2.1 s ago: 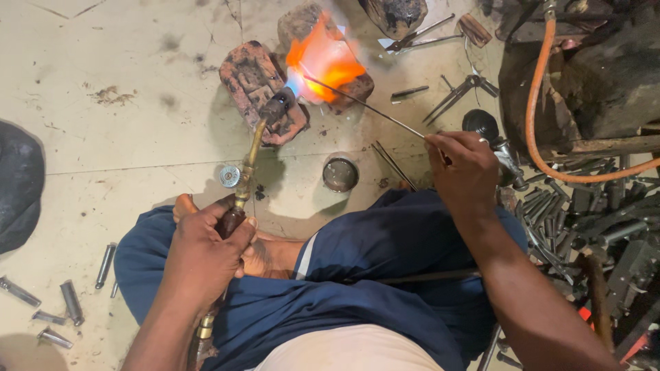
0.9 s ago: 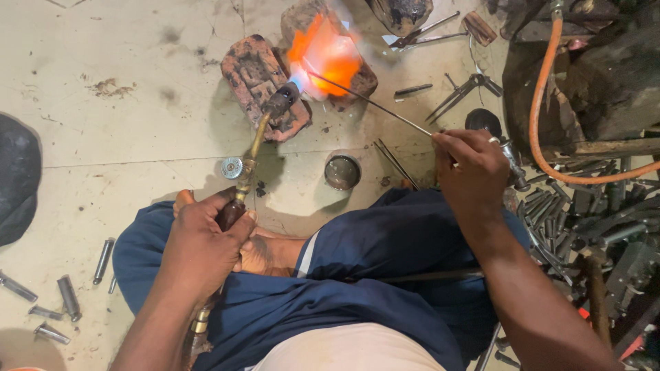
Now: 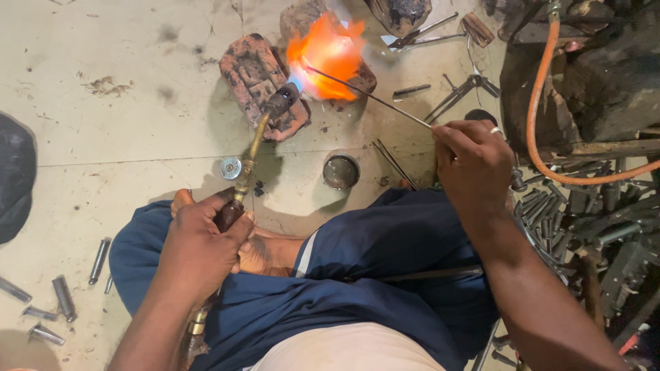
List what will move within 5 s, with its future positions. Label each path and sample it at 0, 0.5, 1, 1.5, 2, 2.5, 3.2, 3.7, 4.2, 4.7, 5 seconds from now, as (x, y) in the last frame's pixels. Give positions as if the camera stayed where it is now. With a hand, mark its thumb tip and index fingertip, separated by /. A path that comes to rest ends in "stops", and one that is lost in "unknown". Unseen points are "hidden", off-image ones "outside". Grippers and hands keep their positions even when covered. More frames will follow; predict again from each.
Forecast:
brass gas torch: (247, 165) (250, 165) (255, 171) (243, 169) (218, 173) (248, 165) (251, 163) (252, 163) (257, 167) (263, 170) (264, 171)
long thin metal rod with looped end: (387, 104) (388, 114) (388, 111) (386, 107) (383, 103) (387, 102) (388, 103) (388, 103) (394, 113) stops
left hand: (253, 218)/(246, 226) (257, 217)/(250, 221) (262, 219)/(254, 225) (248, 224)/(242, 227) (232, 219)/(231, 224) (254, 213)/(250, 220) (256, 210)/(252, 216) (257, 212)/(254, 213) (260, 216)/(256, 212) (265, 219)/(261, 220) (267, 220)/(261, 226)
right hand: (440, 133)/(437, 129) (437, 144)/(439, 138) (438, 141)/(440, 135) (434, 130)/(435, 128) (434, 132)/(434, 126) (437, 127)/(438, 125) (442, 129)/(439, 123) (439, 126)/(436, 122) (445, 140)/(447, 136) (446, 144)/(447, 137) (445, 146)/(448, 139)

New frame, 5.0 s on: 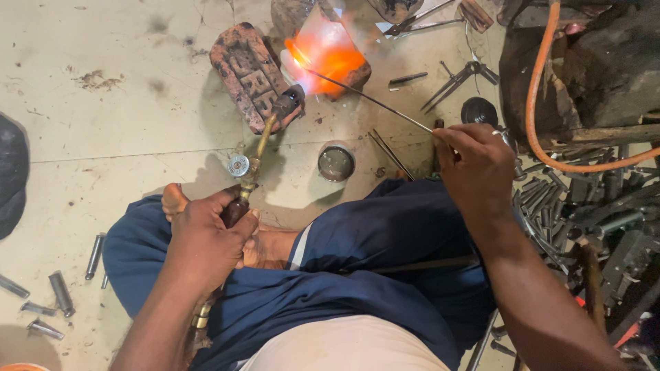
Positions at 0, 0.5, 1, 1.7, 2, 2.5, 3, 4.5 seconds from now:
brass gas torch: (253, 166) (251, 168) (126, 169) (220, 218) (260, 204) (230, 193) (176, 209) (216, 198)
long thin metal rod with looped end: (388, 108) (391, 113) (382, 166) (309, 200) (338, 202) stops
metal tweezers: (390, 154) (390, 154) (390, 154) (390, 154) (390, 154) (390, 154) (383, 147) (394, 66)
left hand: (256, 216)/(251, 222) (257, 216)/(248, 225) (166, 218)/(158, 189) (232, 258)/(223, 237) (265, 258)/(258, 236) (250, 233)/(240, 211) (213, 236)/(208, 213) (235, 230)/(228, 209)
right hand: (436, 137)/(439, 129) (439, 140)/(441, 133) (435, 195)/(426, 186) (334, 268)/(330, 239) (233, 259)/(196, 228) (324, 174)/(317, 167) (403, 162)/(403, 160) (421, 73)/(406, 59)

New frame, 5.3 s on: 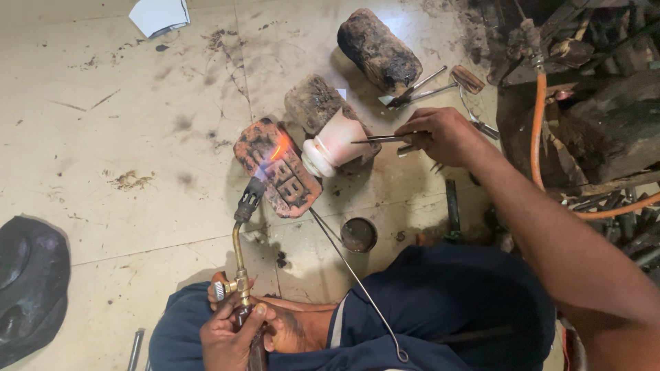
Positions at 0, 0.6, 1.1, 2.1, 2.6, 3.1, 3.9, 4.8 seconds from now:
brass gas torch: (241, 276) (241, 278) (239, 276) (262, 263) (268, 267) stops
metal tweezers: (386, 139) (386, 137) (379, 134) (412, 216) (401, 222) (402, 221) (397, 135) (413, 175)
left hand: (261, 306)/(253, 284) (263, 306)/(255, 284) (262, 308)/(253, 286) (280, 296)/(283, 288) (286, 300)/(287, 287) (289, 299)/(291, 295) (290, 296)/(293, 291) (288, 295)/(289, 286)
right hand: (416, 138)/(398, 132) (411, 137)/(402, 130) (403, 133)/(398, 128) (409, 235)/(406, 230) (396, 242)/(397, 238) (403, 243)/(401, 235) (392, 161)/(388, 156) (409, 206)/(407, 202)

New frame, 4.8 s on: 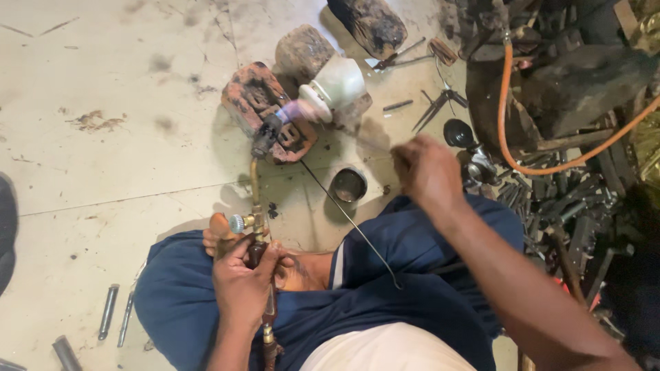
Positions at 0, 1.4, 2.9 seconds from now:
metal tweezers: (377, 145) (377, 192) (357, 100)
right hand: (395, 159)/(393, 155) (394, 196)/(391, 197) (382, 110)/(380, 100)

